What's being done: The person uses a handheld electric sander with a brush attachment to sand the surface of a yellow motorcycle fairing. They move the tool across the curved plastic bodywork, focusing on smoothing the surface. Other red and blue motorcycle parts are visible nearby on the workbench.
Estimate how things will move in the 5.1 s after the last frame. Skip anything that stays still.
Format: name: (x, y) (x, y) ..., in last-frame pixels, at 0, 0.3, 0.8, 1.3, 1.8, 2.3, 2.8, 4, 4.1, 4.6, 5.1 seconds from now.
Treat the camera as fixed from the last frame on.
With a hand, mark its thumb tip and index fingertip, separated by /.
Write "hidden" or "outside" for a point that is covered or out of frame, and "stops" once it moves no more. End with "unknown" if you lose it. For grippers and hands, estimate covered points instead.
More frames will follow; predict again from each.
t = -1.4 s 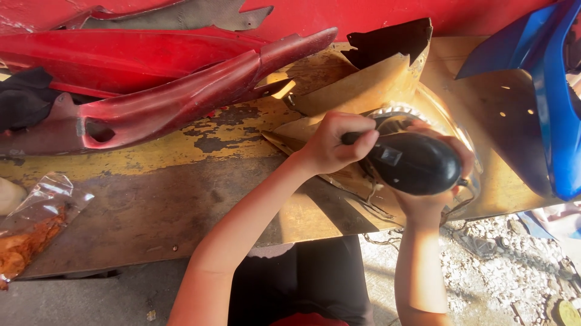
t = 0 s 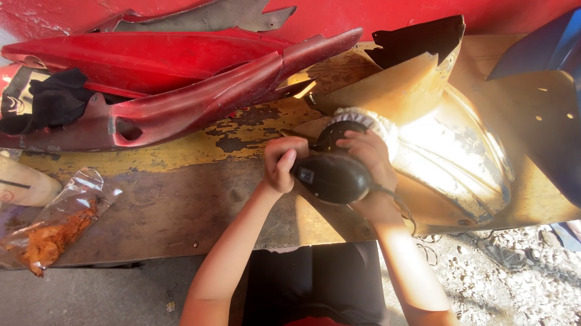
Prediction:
black electric sander with white pad: (341, 163) (341, 166) (339, 151) (301, 136) (277, 133) (313, 141) (380, 125) (472, 166) (474, 153) (447, 169) (469, 183)
left hand: (293, 154)/(294, 164) (287, 160)/(291, 174) (282, 145)/(289, 158) (243, 131)/(264, 134) (217, 136)/(234, 133) (251, 137)/(270, 143) (327, 126)/(320, 126) (451, 181)/(435, 172) (456, 164)/(441, 158) (407, 152)/(402, 157) (427, 159)/(405, 167)
right hand: (331, 168)/(354, 150) (328, 171)/(348, 150) (319, 160)/(345, 131) (289, 153)/(304, 115) (269, 159)/(277, 110) (298, 156)/(312, 119) (375, 128)/(399, 124) (485, 171)/(513, 175) (483, 172)/(520, 163) (432, 167)/(487, 162) (443, 175)/(502, 168)

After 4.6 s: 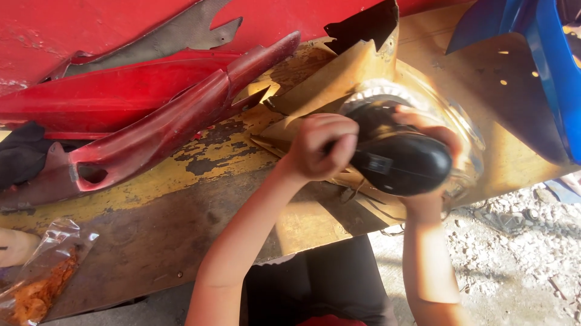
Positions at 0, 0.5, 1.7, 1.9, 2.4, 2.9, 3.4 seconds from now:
black electric sander with white pad: (392, 145) (417, 154) (513, 166) (530, 167) (551, 179) (517, 216) (518, 233)
yellow motorcycle fairing: (368, 95) (368, 95) (368, 95) (368, 95) (368, 95) (373, 111) (380, 113)
left hand: (349, 136)/(349, 141) (371, 139)/(356, 150) (512, 122)/(487, 136) (540, 121)/(517, 132) (572, 138)/(546, 145) (358, 87)/(339, 47) (358, 103)/(335, 82)
right hand: (379, 145)/(428, 131) (394, 150)/(445, 133) (463, 161)/(527, 139) (486, 152)/(565, 136) (509, 167)/(572, 159) (524, 218)/outside (525, 240)/(579, 242)

